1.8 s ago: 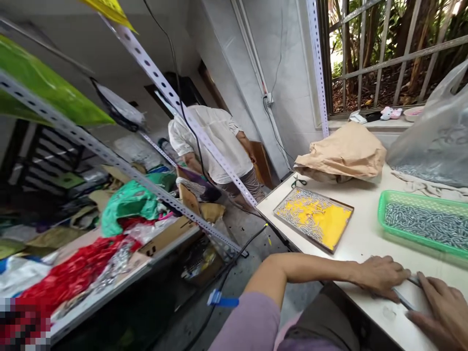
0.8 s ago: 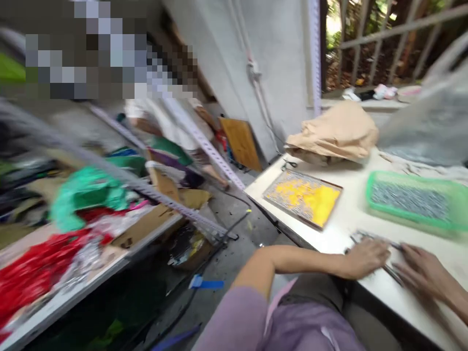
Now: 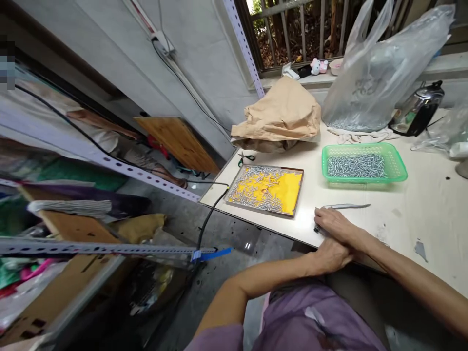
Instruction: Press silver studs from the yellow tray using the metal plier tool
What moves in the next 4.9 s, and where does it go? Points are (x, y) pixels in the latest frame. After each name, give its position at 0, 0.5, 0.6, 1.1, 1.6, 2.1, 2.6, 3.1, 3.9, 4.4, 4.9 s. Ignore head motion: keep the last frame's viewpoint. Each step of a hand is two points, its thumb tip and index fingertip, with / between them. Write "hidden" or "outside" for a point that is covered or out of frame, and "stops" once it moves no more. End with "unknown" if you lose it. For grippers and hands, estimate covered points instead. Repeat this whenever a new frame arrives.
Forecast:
silver metal pliers: (336, 216) (336, 219) (336, 219) (337, 219) (334, 217) (334, 219) (334, 221) (334, 221) (332, 226) (333, 228) (339, 232)
small silver stud: hidden hidden hidden hidden hidden (315, 211) (323, 224) (323, 223) (322, 229) (321, 231) hidden
left hand: (354, 254)/(355, 245) (304, 186)/(306, 188) (294, 176)/(294, 181) (295, 173)/(291, 178) (285, 183)/(287, 184) (312, 207)/(312, 208) (325, 228)/(320, 230) (323, 230)/(318, 230) (328, 236)/(318, 236) (327, 239)/(318, 240) (335, 240)/(346, 216)
right hand: (319, 220)/(317, 226) (355, 158)/(349, 151) (359, 164)/(354, 154) (339, 229)/(333, 219) (343, 226)/(338, 226) (344, 227)/(342, 232) (348, 229)/(342, 233) (347, 228)/(342, 233) (342, 235)/(339, 204) (343, 234)/(343, 215) (342, 241)/(341, 219)

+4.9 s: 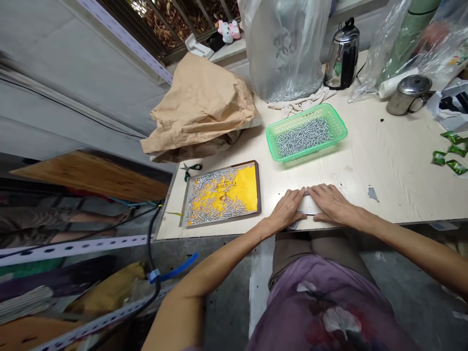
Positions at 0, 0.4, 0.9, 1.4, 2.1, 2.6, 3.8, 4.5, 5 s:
silver metal pliers: (307, 206) (307, 205) (309, 197) (296, 194) (299, 197) (309, 197) (296, 196) stops
left hand: (306, 214)/(309, 189) (307, 210)/(309, 194) (306, 203)/(309, 195) (313, 210)/(318, 206) (244, 199)/(247, 201) (280, 193)/(280, 195) (242, 196)/(246, 199) (237, 202)/(240, 204) (283, 203)/(281, 206)
right hand: (311, 213)/(305, 193) (314, 206)/(313, 195) (314, 202)/(314, 192) (313, 174)/(315, 176) (308, 200)/(304, 199) (321, 204)/(313, 200) (309, 201)/(303, 200) stops

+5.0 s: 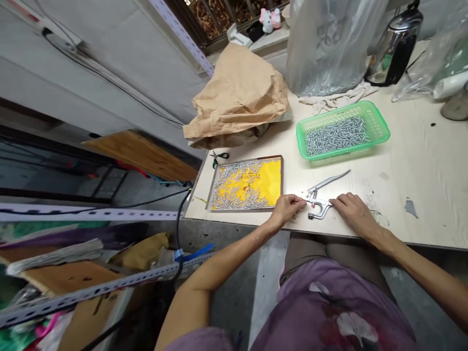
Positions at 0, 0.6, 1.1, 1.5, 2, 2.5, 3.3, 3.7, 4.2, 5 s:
silver metal pliers: (323, 198) (324, 200) (324, 202) (323, 203) (324, 202) (335, 201) (325, 199) (321, 201) stops
small silver stud: (308, 202) (313, 207) (313, 210) (314, 210) hidden hidden hidden hidden hidden hidden
left hand: (306, 203)/(304, 205) (314, 210)/(311, 214) (314, 213)/(311, 217) (314, 213)/(311, 217) (317, 207)/(315, 204) (333, 210)/(335, 189) (339, 215)/(344, 205) (284, 216)/(288, 216) (312, 212)/(309, 213) (272, 154)/(274, 152)
right hand: (338, 204)/(330, 202) (338, 205)/(331, 204) (336, 209)/(330, 201) (331, 209)/(324, 179) (334, 207)/(332, 192) (344, 209)/(341, 193) (345, 194)/(342, 182) (331, 208)/(328, 206) (330, 206)/(328, 206) (328, 207)/(324, 204)

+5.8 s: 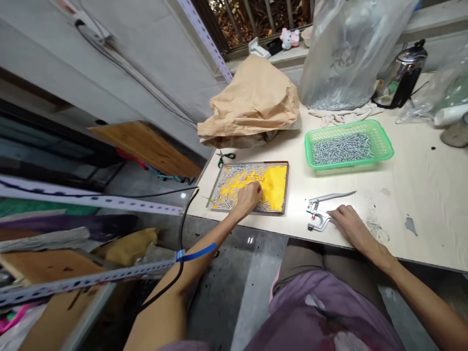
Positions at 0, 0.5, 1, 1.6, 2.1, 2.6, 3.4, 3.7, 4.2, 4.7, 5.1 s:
silver metal pliers: (324, 212) (323, 209) (323, 210) (323, 210) (323, 212) (324, 219) (324, 219) (326, 220) (331, 220) (332, 214) (334, 207)
small silver stud: hidden (304, 210) (311, 218) (311, 219) (312, 220) (312, 227) (312, 228) (313, 228) hidden hidden hidden
left hand: (261, 191)/(263, 192) (302, 211)/(299, 209) (317, 219)/(309, 222) (316, 222)/(308, 223) (313, 224)/(309, 225) (317, 232)/(310, 232) (319, 234)/(311, 234) (320, 233)/(311, 234) (326, 227)/(326, 217) (332, 217)/(332, 208) (333, 209)/(332, 202)
right hand: (330, 216)/(326, 214) (331, 217)/(326, 216) (332, 217)/(326, 217) (332, 217)/(327, 217) (335, 220)/(327, 219) (334, 224)/(329, 219) (334, 211)/(337, 202) (337, 228)/(336, 201) (342, 226)/(334, 207) (337, 213)/(338, 209) (336, 207)/(338, 202)

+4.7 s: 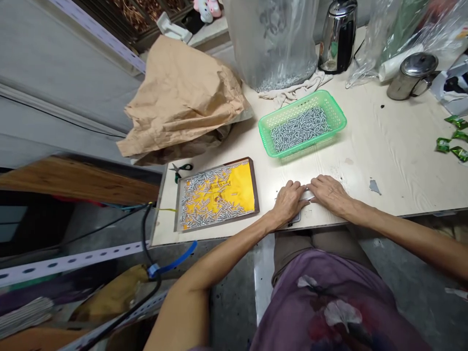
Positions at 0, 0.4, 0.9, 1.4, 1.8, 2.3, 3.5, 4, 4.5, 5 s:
silver metal pliers: (306, 197) (307, 190) (296, 189) (294, 194) (294, 194) (295, 192) (295, 194) (295, 195) stops
left hand: (306, 200)/(305, 191) (305, 192)/(304, 186) (314, 203)/(318, 196) (284, 208)/(279, 211) (280, 207)/(279, 207) (220, 171)/(224, 174) (286, 206)/(285, 210) (289, 209)/(286, 213) stops
right hand: (310, 195)/(310, 191) (308, 190)/(309, 184) (308, 167)/(309, 169) (302, 200)/(301, 199) (302, 198)/(301, 198) (302, 196)/(301, 196) (304, 197)/(301, 198) (305, 198)/(301, 200) (303, 206)/(297, 192) (305, 203)/(297, 176)

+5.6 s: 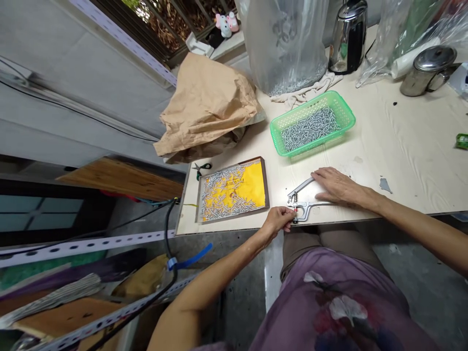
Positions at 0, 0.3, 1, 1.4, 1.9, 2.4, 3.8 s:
silver metal pliers: (305, 199) (307, 203) (308, 206) (313, 198) (312, 192) (311, 183) (304, 188)
left hand: (299, 213)/(296, 216) (299, 216)/(296, 218) (295, 213)/(293, 215) (313, 207)/(314, 185) (315, 193)/(309, 188) (313, 188)/(310, 179) (311, 202)/(312, 190)
right hand: (316, 194)/(310, 179) (321, 180)/(319, 184) (321, 208)/(319, 192) (319, 207)/(313, 189) (315, 189)/(316, 187) (314, 187)/(312, 176) (281, 124)/(286, 126)

